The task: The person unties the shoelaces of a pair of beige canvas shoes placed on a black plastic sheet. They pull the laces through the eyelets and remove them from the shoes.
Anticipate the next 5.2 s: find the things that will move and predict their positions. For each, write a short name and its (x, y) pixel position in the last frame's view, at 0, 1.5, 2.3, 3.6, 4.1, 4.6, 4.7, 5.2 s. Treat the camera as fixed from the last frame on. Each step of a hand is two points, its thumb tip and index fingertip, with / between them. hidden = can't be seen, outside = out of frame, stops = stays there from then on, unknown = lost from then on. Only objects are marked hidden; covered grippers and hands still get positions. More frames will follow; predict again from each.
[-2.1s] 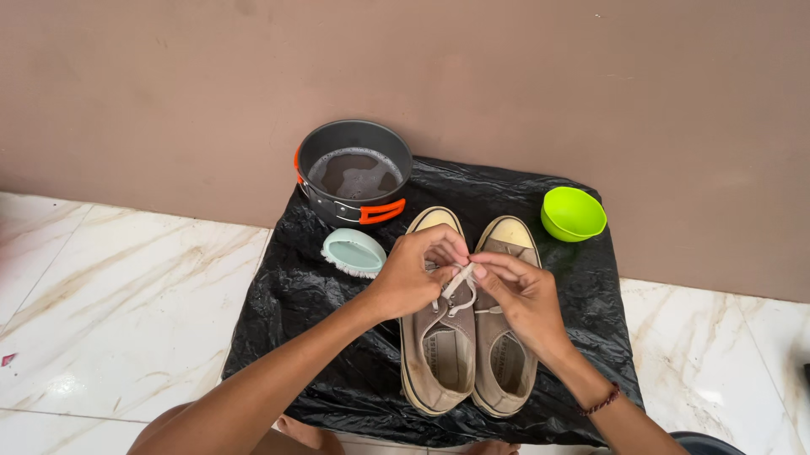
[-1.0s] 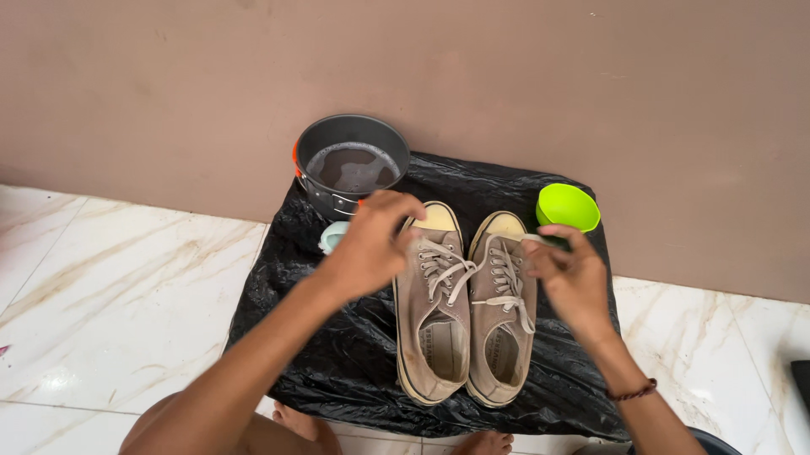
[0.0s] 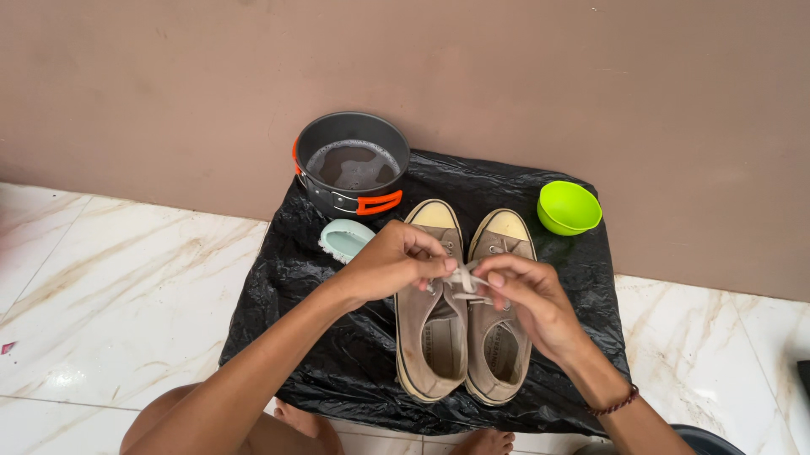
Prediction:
off-white flat shoelace: (462, 276) (450, 282) (449, 290) (441, 269) (439, 276) (445, 278) (461, 309) (437, 286)
left hand: (453, 270)/(457, 277) (424, 309)/(437, 292) (459, 313)/(429, 296) (441, 224)/(438, 241) (448, 250)/(440, 272) (457, 270)/(471, 280) (454, 311)/(471, 326) (433, 282)/(431, 287)
right hand: (493, 279)/(476, 278) (464, 298)/(460, 279) (467, 291)/(465, 293) (465, 292)/(468, 293) (467, 292)/(466, 293) (463, 291)/(459, 290) (450, 301)/(457, 300) (461, 280)/(439, 272)

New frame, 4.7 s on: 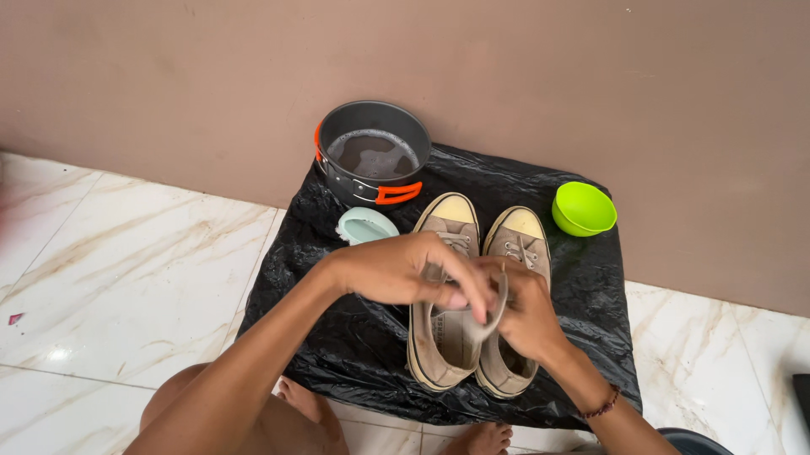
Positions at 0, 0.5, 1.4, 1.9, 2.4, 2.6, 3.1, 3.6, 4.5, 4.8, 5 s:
off-white flat shoelace: (478, 303) (451, 281) (453, 275) (451, 270) (446, 262) (453, 261) (464, 245) (466, 248) (466, 246) (473, 255) (475, 254)
left hand: (476, 304)/(493, 319) (446, 276)/(443, 282) (447, 275)/(434, 281) (454, 235)/(456, 235) (433, 219)/(444, 227) (458, 238)/(465, 230) (422, 198)/(482, 174) (419, 193)/(486, 167) (449, 292)/(441, 284) (443, 277)/(452, 275) (435, 276)/(446, 279)
right hand: (465, 295)/(471, 295) (476, 275)/(454, 266) (477, 280)/(460, 284) (482, 282)/(466, 288) (477, 278)/(468, 248) (455, 271)/(450, 259) (484, 266)/(478, 283) (481, 261)/(469, 270) (482, 273)/(481, 229) (469, 288)/(462, 273) (464, 285)/(461, 271)

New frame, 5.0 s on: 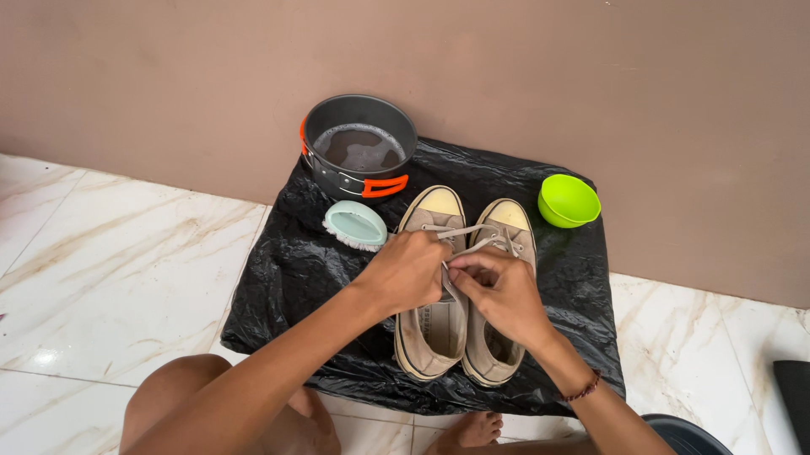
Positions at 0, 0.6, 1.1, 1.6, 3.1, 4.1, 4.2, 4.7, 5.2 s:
left hand: (423, 268)/(434, 270) (438, 262)/(438, 264) (436, 258)/(444, 257) (432, 260)/(449, 246) (433, 254)/(427, 262) (424, 260)/(423, 261) (423, 258)/(419, 259) (442, 266)/(442, 264) (443, 242)/(443, 248)
right hand: (451, 275)/(448, 262) (465, 257)/(463, 260) (478, 245)/(481, 245) (473, 274)/(478, 281) (545, 234)/(539, 239) (556, 222)/(552, 226) (549, 223)/(550, 219) (493, 262)/(499, 283) (471, 255)/(466, 248)

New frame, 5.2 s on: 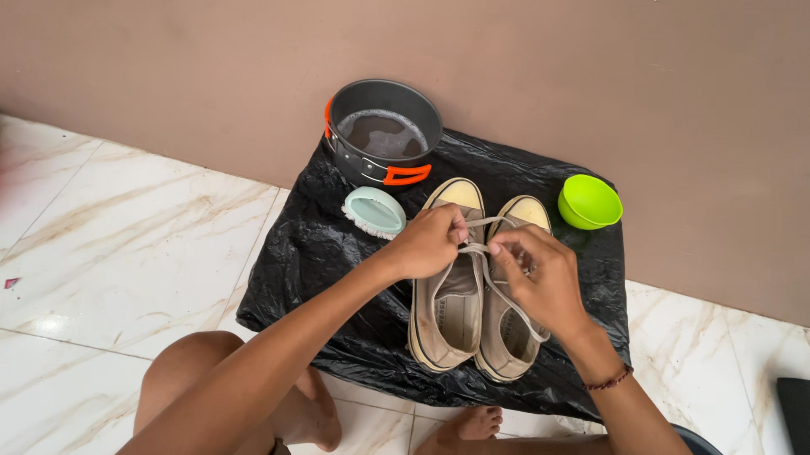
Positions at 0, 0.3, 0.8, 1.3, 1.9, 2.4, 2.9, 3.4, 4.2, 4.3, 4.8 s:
off-white flat shoelace: (475, 246) (469, 244) (467, 240) (456, 236) (455, 229) (449, 222) (446, 223) (466, 230) (435, 239) (438, 245) (460, 226)
left hand: (463, 234)/(462, 240) (468, 230)/(460, 210) (451, 230)/(450, 241) (416, 206)/(447, 196) (425, 181)/(420, 181) (441, 152)/(421, 206) (418, 208)/(416, 207) (472, 248)/(465, 239) (415, 177)/(399, 153) (410, 195)/(398, 159) (452, 257)/(468, 235)
right hand: (492, 249)/(488, 241) (481, 259)/(474, 246) (488, 256)/(478, 249) (490, 258)/(480, 249) (494, 257)/(483, 249) (480, 250)/(464, 233) (490, 247)/(483, 243) (488, 255)/(490, 216) (466, 259)/(464, 235) (468, 261)/(464, 236) (485, 242)/(479, 228)

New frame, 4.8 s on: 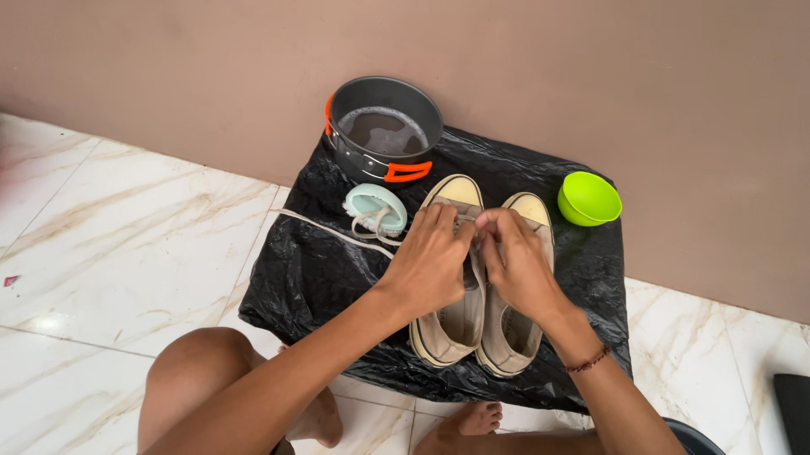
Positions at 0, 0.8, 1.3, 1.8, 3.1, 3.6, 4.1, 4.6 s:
off-white flat shoelace: (461, 221) (461, 235) (466, 236) (471, 237) (479, 241) (463, 227) (470, 241) (450, 224)
left hand: (452, 252)/(468, 231) (439, 255)/(439, 232) (440, 253)/(439, 231) (440, 254)/(440, 233) (450, 251)/(451, 240) (442, 255)/(457, 243) (450, 263)/(463, 265) (435, 203)/(441, 191)
right hand: (485, 238)/(479, 223) (489, 242)/(483, 243) (493, 239)/(490, 239) (507, 254)/(511, 258) (527, 244)/(530, 225) (468, 271)/(467, 246) (485, 262)/(478, 246) (494, 279)/(490, 271)

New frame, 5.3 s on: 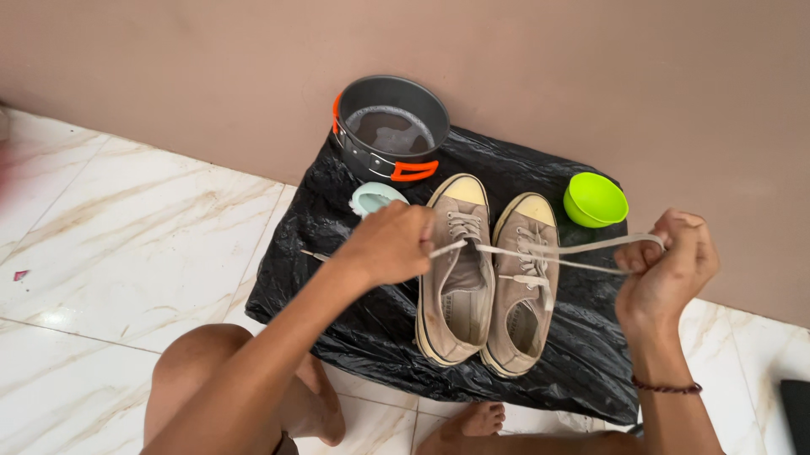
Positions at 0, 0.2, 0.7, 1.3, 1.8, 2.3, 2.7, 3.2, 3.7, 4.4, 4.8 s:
off-white flat shoelace: (481, 246) (477, 246) (467, 240) (469, 239) (466, 245) (469, 236) (470, 226) stops
left hand: (413, 257)/(421, 259) (446, 231)/(437, 234) (458, 246)/(452, 254) (462, 230)/(462, 213) (467, 223)/(449, 206) (447, 223)/(450, 223) (453, 208)/(452, 191) (438, 234)/(457, 207) (458, 182)/(460, 209) (444, 161)/(440, 173) (434, 161)/(427, 179)
right hand: (672, 216)/(664, 241) (563, 237)/(571, 233) (483, 249)/(482, 242) (477, 250)/(476, 241) (471, 256)/(469, 247) (479, 236)/(479, 232) (487, 223)/(496, 215) (486, 228)/(494, 216) (490, 237)/(489, 235) (496, 223)/(492, 219) (511, 209)/(511, 225)

